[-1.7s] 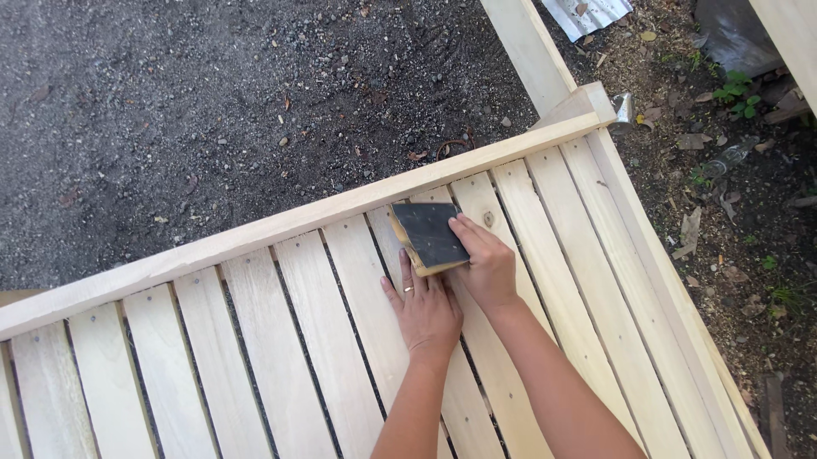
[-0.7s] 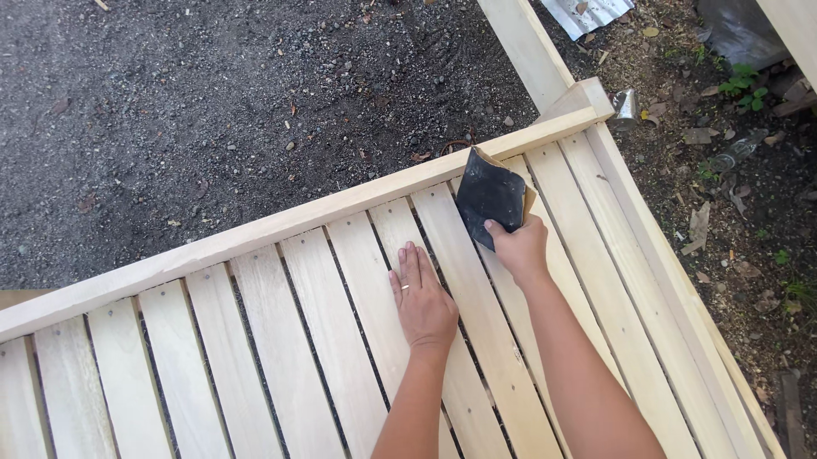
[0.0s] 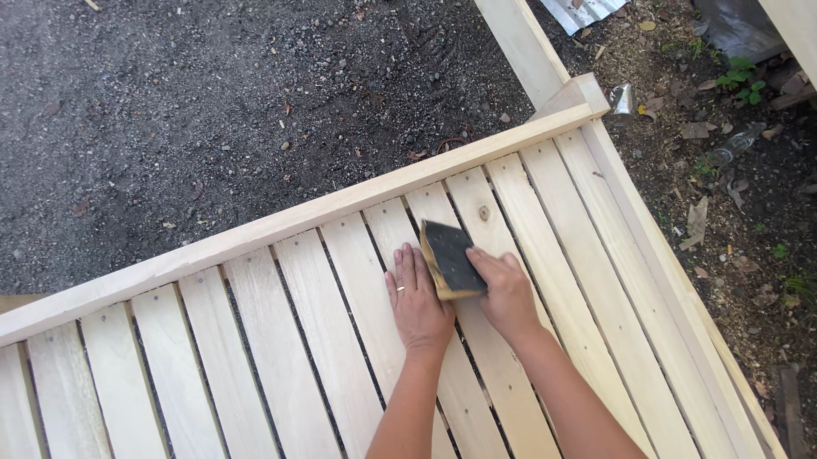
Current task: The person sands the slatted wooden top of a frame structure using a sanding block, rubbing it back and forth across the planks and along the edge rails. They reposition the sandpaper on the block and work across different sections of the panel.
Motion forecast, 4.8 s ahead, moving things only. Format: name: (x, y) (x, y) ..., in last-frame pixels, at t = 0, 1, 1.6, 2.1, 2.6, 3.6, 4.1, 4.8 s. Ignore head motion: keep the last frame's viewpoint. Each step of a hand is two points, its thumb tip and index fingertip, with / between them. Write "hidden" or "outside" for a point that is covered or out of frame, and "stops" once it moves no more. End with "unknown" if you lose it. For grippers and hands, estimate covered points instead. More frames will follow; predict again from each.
folded black sandpaper pad: (451, 260) (453, 268) (628, 218) hidden (717, 290) (569, 174) (598, 236) (648, 308)
left hand: (440, 287)/(413, 249) (443, 285)/(416, 241) (430, 291)/(424, 242) (653, 308)/(647, 205) (635, 294)/(629, 236) (508, 238)/(488, 206) (556, 196)/(549, 182) (472, 236)/(471, 202)
right hand: (489, 290)/(468, 249) (495, 291)/(471, 260) (627, 234)/(622, 255) outside (719, 326)/(738, 275) (549, 202)/(559, 167) (597, 256)/(612, 225) (602, 316)/(614, 278)

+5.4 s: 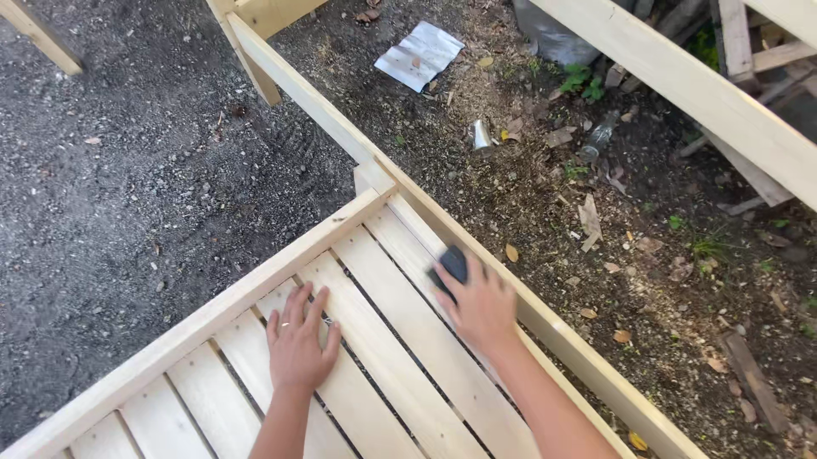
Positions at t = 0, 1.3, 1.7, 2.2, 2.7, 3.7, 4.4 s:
folded black sandpaper pad: (453, 270) (506, 351) (480, 297) (475, 274) (480, 308) (552, 398) (524, 362)
right hand: (434, 296)/(434, 265) (549, 343)/(511, 321) (502, 311)/(512, 275) (481, 315)/(492, 288) (494, 346)/(493, 320) (531, 379)/(549, 361) (504, 341)/(520, 338)

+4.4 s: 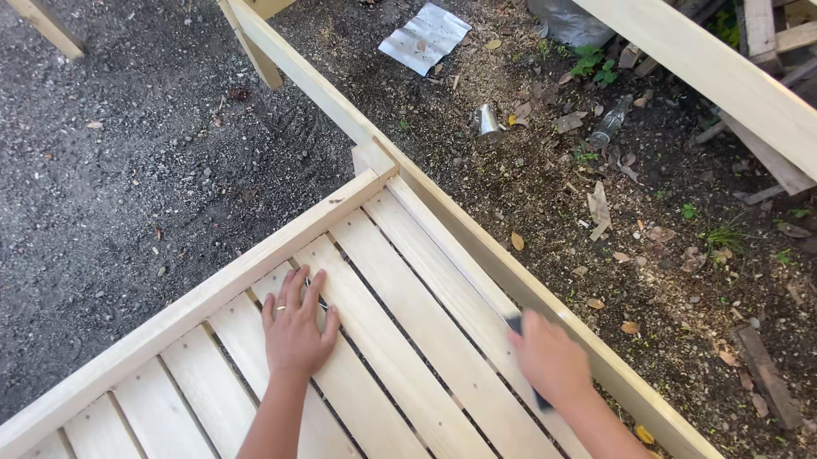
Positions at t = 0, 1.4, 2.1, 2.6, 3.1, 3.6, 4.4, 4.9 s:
folded black sandpaper pad: (529, 351) (421, 242) (415, 229) (577, 389) (471, 281) (480, 327) (470, 328) (488, 379)
left hand: (332, 310)/(320, 272) (333, 318)/(321, 279) (336, 316)/(324, 277) (332, 314)/(320, 280) (320, 326)/(309, 296) (318, 328)/(304, 298) stops
right hand: (507, 330)/(525, 326) (414, 232)/(428, 195) (397, 213)/(424, 171) (544, 363)/(574, 321) (448, 308)/(455, 251) (436, 349)/(453, 290) (437, 355)/(439, 299) (444, 399)/(441, 342)

